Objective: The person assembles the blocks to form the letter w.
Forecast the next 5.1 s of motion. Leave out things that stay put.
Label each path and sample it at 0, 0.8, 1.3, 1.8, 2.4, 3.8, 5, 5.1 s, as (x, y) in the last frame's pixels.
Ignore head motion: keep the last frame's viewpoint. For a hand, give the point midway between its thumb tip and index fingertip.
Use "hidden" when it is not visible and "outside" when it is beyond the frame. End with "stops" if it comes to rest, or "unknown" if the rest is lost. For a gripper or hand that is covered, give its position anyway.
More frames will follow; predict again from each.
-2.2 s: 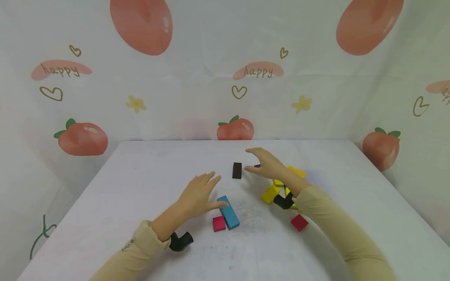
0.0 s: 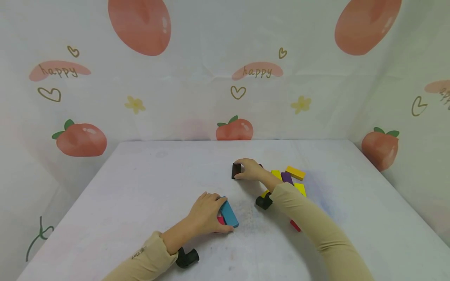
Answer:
long blue block: (229, 212) (206, 191) (199, 194) stops
dark brown block: (236, 171) (237, 171) (236, 171) (236, 171) (233, 171) (192, 174) stops
left hand: (227, 216) (204, 193) (196, 195) (195, 195) (195, 200) stops
right hand: (233, 170) (233, 170) (233, 171) (233, 171) (230, 171) (187, 175) stops

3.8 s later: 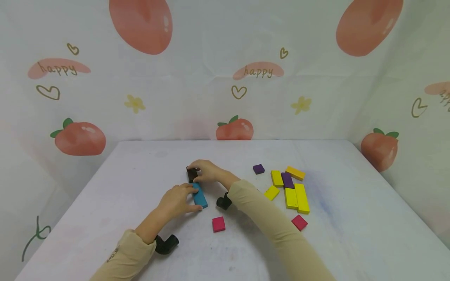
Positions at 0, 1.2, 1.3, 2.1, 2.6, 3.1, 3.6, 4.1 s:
right hand: (187, 175) (187, 178) (188, 176) (216, 186) (221, 208) (218, 223) (217, 227) (217, 227)

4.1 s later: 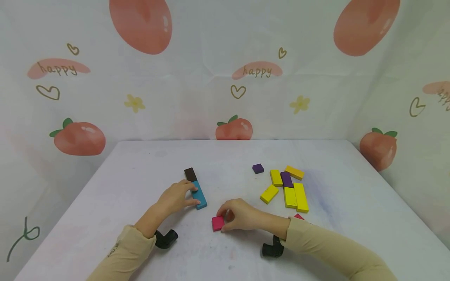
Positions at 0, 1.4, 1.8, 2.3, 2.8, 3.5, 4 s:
pink-red square block: (218, 223) (213, 210) stops
right hand: (216, 226) (211, 212) (210, 212) (210, 212) (217, 204) (255, 188) (265, 191)

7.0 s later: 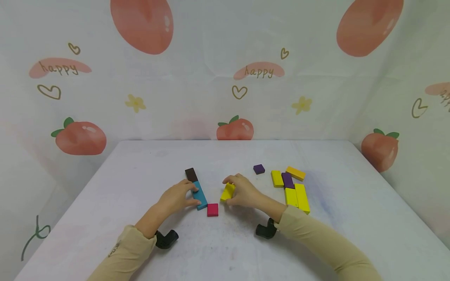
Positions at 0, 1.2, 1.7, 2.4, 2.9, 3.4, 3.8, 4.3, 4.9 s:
right hand: (222, 194) (219, 199) (219, 199) (234, 186) (262, 174) (271, 176) (272, 179) (273, 179) (265, 177)

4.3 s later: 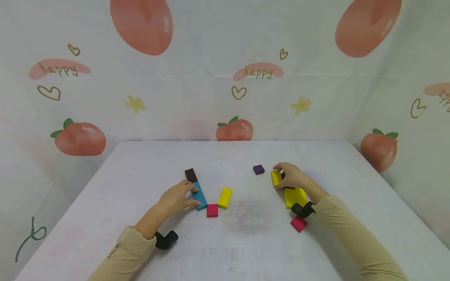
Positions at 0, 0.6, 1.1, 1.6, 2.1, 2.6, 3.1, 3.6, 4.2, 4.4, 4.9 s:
yellow rectangular block: (276, 179) (269, 177) (259, 178) (250, 178) (240, 179) (233, 180) stops
right hand: (273, 179) (265, 177) (255, 179) (246, 180) (237, 179) (228, 180) (225, 181) (225, 181) (228, 180) (231, 177) (253, 167)

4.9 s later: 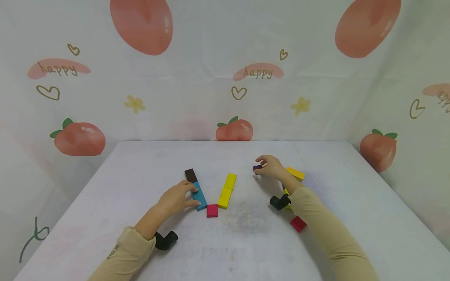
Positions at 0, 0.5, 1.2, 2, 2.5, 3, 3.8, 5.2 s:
small purple square block: (257, 168) (258, 170) (258, 170) (251, 169) (245, 171) (242, 171) stops
right hand: (253, 168) (257, 170) (258, 171) (251, 171) (244, 172) (241, 173) (240, 174) (272, 171)

